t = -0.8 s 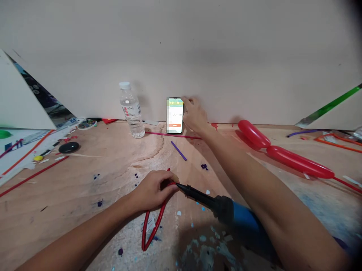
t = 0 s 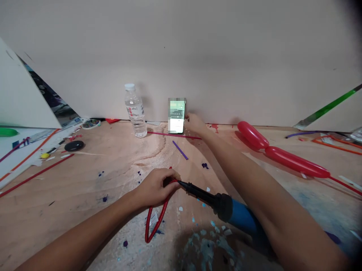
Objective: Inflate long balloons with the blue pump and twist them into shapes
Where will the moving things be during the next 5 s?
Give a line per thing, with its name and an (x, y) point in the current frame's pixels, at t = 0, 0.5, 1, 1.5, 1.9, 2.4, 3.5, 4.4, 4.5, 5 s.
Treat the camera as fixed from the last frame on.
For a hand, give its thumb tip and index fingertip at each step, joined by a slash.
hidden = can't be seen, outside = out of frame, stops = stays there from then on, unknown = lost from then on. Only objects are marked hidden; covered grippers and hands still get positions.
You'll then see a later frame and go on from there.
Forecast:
blue hand pump with black nozzle: (236, 215) (236, 215) (236, 211) (225, 256) outside outside outside hidden hidden hidden
long red balloon: (153, 224) (153, 224) (156, 212) (183, 230) (152, 267) outside hidden hidden hidden hidden
left hand: (180, 184)/(181, 184) (180, 184)/(181, 185) (177, 175)/(173, 172) unknown
right hand: (182, 120)/(182, 120) (177, 125)/(185, 121) (179, 183)/(182, 181) (182, 202)/(193, 204) unknown

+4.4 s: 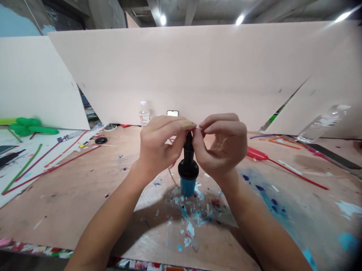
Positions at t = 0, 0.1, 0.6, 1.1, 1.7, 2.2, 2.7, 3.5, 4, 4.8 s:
long red balloon: (173, 142) (174, 143) (174, 141) (195, 135) (192, 130) (178, 170) (180, 166) (181, 164) (178, 152) (177, 140)
left hand: (187, 130)/(196, 130) (188, 131)/(196, 131) (184, 128)/(192, 130) (186, 131)/(196, 133) (186, 129)/(189, 133) (190, 134)/(195, 135) (185, 133)/(188, 135) (190, 135)/(193, 135) (180, 132)/(178, 127) (191, 126)/(199, 118)
right hand: (196, 132)/(205, 133) (199, 134)/(205, 137) (194, 137)/(199, 142) (198, 139)/(203, 149) (199, 136)/(208, 146) (200, 138)/(210, 146) (201, 138)/(211, 145) (199, 134)/(210, 135) (194, 131)/(193, 134) (190, 129)/(187, 127)

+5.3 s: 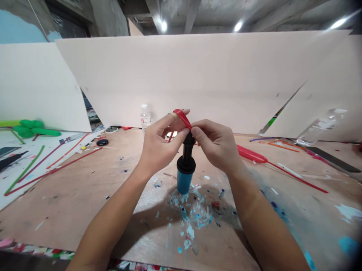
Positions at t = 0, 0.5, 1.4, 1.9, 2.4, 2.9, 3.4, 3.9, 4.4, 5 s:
blue hand pump with black nozzle: (186, 166) (186, 167) (189, 171) (190, 173) (189, 171) (190, 169) (189, 169) (185, 168) stops
long red balloon: (176, 117) (177, 113) (186, 118) (188, 124) (190, 123) (191, 124) (188, 125) (187, 123) (186, 122) (179, 109)
left hand: (188, 130)/(192, 117) (188, 133)/(192, 108) (187, 137)/(204, 119) (188, 139)/(208, 123) (185, 138)/(205, 123) (185, 137)/(201, 127) (183, 136)/(197, 129) (178, 137)/(192, 132) (177, 137)/(190, 130) (183, 131)/(191, 105)
right hand: (192, 130)/(188, 132) (196, 135)/(192, 130) (199, 145)/(199, 148) (200, 146)/(204, 149) (199, 146)/(203, 150) (201, 142)/(203, 145) (203, 140)/(204, 147) (198, 138)/(198, 145) (191, 138)/(197, 135) (187, 135)/(183, 137)

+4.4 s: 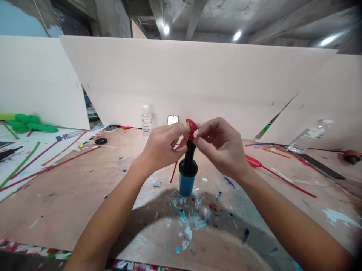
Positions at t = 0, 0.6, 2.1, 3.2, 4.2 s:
blue hand pump with black nozzle: (188, 169) (186, 167) (158, 168) (144, 213) (167, 191)
long red balloon: (191, 125) (184, 113) (146, 156) (149, 145) (164, 126)
left hand: (181, 139)/(194, 133) (187, 134)/(196, 109) (151, 129)/(146, 128) (144, 132)/(139, 133) (167, 141)/(164, 140)
right hand: (195, 140)/(201, 138) (191, 138)/(186, 139) (151, 167)/(153, 176) (139, 226)/(134, 250) (158, 173)/(156, 181)

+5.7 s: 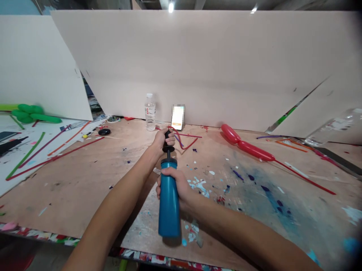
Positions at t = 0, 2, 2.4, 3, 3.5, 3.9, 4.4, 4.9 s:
blue hand pump with black nozzle: (169, 190) (174, 179) (174, 179) (159, 211) (158, 213) (173, 183) (171, 192) (161, 215)
long red balloon: (182, 146) (184, 113) (184, 114) (172, 111) (174, 119) (190, 113) (196, 123) (186, 115)
left hand: (170, 128)/(168, 131) (176, 132)/(173, 137) (176, 132)/(174, 137) (164, 128)/(162, 131) (168, 127)/(166, 131) (177, 130)/(178, 135) (183, 135)/(183, 139) (174, 131)/(173, 134)
right hand: (163, 172)/(160, 182) (167, 162)/(165, 169) (168, 161)/(165, 168) (150, 209)/(147, 215) (150, 207)/(146, 213) unknown

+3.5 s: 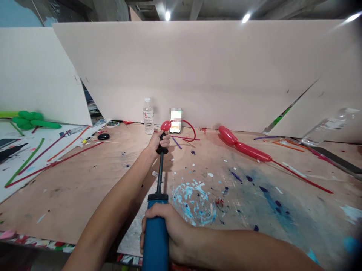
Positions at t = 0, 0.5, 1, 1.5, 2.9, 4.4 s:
blue hand pump with black nozzle: (157, 216) (172, 186) (170, 195) (160, 218) (174, 185) (159, 213)
long red balloon: (171, 123) (187, 117) (193, 126) (183, 119) (186, 118) (183, 115)
left hand: (166, 131)/(164, 134) (175, 134)/(176, 139) (181, 138)/(181, 142) (172, 134)/(171, 138) (176, 135)/(175, 140) (168, 133)/(166, 138)

